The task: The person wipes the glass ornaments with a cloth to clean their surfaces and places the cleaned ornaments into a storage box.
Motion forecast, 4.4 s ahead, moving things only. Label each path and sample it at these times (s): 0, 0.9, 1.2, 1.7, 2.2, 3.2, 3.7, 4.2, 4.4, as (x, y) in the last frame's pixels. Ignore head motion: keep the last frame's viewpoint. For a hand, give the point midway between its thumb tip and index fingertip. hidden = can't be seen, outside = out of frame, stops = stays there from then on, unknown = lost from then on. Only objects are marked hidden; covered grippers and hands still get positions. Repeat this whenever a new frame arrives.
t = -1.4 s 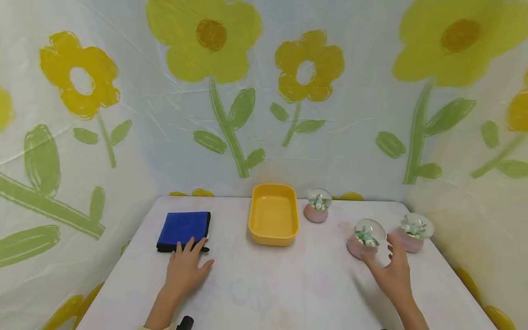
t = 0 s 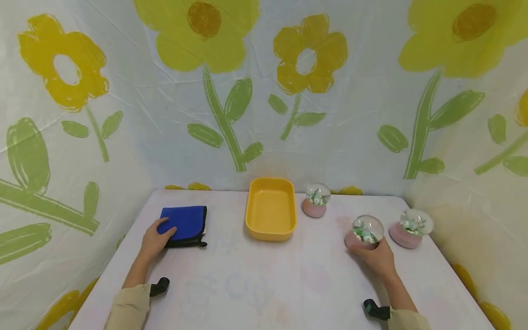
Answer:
blue cloth with black trim: (183, 225) (185, 226) (187, 226) (192, 221) (203, 218) (231, 212) (247, 213) stops
glass snow globe with pink base: (364, 234) (364, 233) (365, 233) (358, 231) (366, 217) (301, 209) (275, 220) (279, 219) (281, 220)
left hand: (179, 223) (187, 223) (189, 223) (196, 221) unknown
right hand: (372, 238) (371, 239) (369, 238) (368, 237) (372, 222) (321, 214) (295, 221) (298, 221) (301, 220)

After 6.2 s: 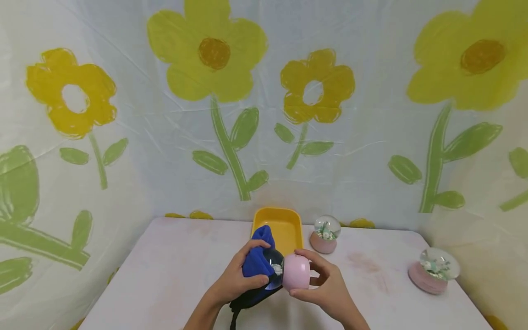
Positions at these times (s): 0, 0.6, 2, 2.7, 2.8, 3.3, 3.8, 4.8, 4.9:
glass snow globe with pink base: (285, 270) (280, 272) (275, 276) (273, 277) (273, 275) (271, 274) (276, 268) (276, 270) (273, 267)
left hand: (277, 259) (275, 255) (270, 256) (271, 258) (271, 257) (268, 252) (271, 257) stops
right hand: (301, 267) (294, 269) (293, 284) (289, 287) (290, 277) (287, 286) (295, 264) (295, 265) (290, 268)

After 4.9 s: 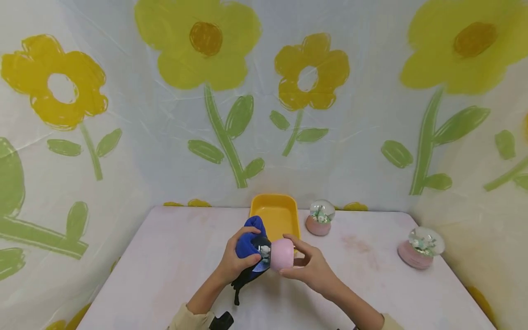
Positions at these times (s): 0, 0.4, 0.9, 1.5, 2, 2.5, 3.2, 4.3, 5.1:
blue cloth with black trim: (249, 250) (248, 250) (247, 248) (253, 252) (248, 248) (247, 249) (249, 257) (243, 268) (246, 264)
glass snow globe with pink base: (271, 253) (268, 256) (273, 255) (276, 253) (273, 252) (273, 251) (272, 258) (265, 272) (272, 269)
left hand: (269, 243) (268, 242) (265, 237) (272, 239) (268, 239) (267, 238) (269, 244) (265, 258) (266, 252)
right hand: (288, 253) (281, 270) (292, 251) (287, 263) (289, 252) (289, 251) (288, 260) (281, 268) (290, 264)

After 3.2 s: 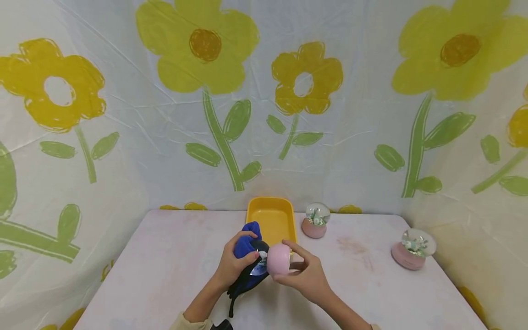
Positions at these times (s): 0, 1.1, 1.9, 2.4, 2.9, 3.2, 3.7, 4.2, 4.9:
blue cloth with black trim: (247, 258) (240, 269) (244, 265) (248, 266) (251, 263) (251, 257) (252, 256) (255, 254) (258, 257)
glass snow globe with pink base: (269, 258) (262, 272) (269, 269) (271, 265) (273, 267) (274, 258) (275, 257) (278, 256) (283, 265)
left hand: (266, 244) (262, 258) (263, 252) (266, 251) (268, 249) (266, 243) (269, 244) (272, 244) (274, 243)
right hand: (284, 260) (278, 268) (287, 264) (285, 271) (283, 273) (289, 262) (291, 253) (292, 262) (291, 265)

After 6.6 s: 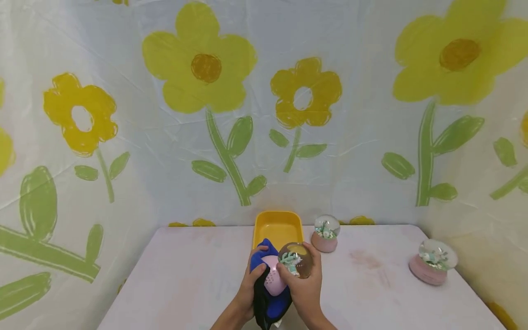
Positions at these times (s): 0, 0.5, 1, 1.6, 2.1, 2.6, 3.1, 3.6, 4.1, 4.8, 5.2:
blue cloth with black trim: (266, 283) (249, 276) (247, 269) (247, 266) (247, 272) (245, 281) (248, 285) (253, 286) (252, 286) (249, 280) (253, 272)
glass snow globe with pink base: (287, 266) (273, 271) (273, 269) (272, 265) (272, 269) (271, 276) (274, 285) (280, 288) (280, 286) (270, 280) (278, 269)
left hand: (273, 254) (265, 252) (267, 252) (265, 253) (267, 256) (261, 263) (270, 265) (275, 268) (273, 270) (264, 260) (274, 262)
right hand: (299, 254) (288, 268) (282, 277) (284, 266) (282, 282) (282, 277) (285, 292) (291, 291) (289, 288) (280, 294) (290, 266)

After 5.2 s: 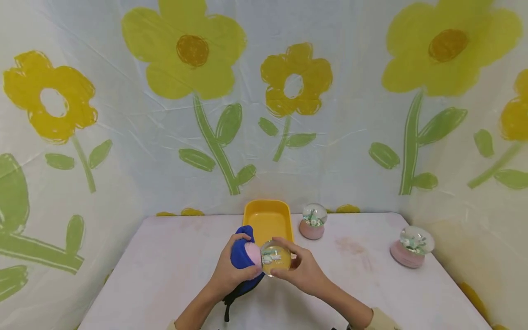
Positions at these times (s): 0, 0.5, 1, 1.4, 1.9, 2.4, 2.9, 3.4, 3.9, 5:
blue cloth with black trim: (243, 261) (242, 260) (243, 264) (241, 257) (248, 274) (246, 276) (241, 274) (245, 279) (249, 278) (248, 275)
glass snow globe with pink base: (267, 258) (267, 260) (266, 265) (268, 262) (271, 272) (271, 276) (265, 269) stops
left hand: (263, 252) (262, 252) (264, 253) (263, 259) (262, 260) (266, 262) (256, 256) (262, 263) (262, 256) (266, 256)
right hand: (279, 255) (276, 262) (277, 276) (281, 257) (283, 275) (282, 277) (278, 268) (282, 273) (283, 269) (278, 286)

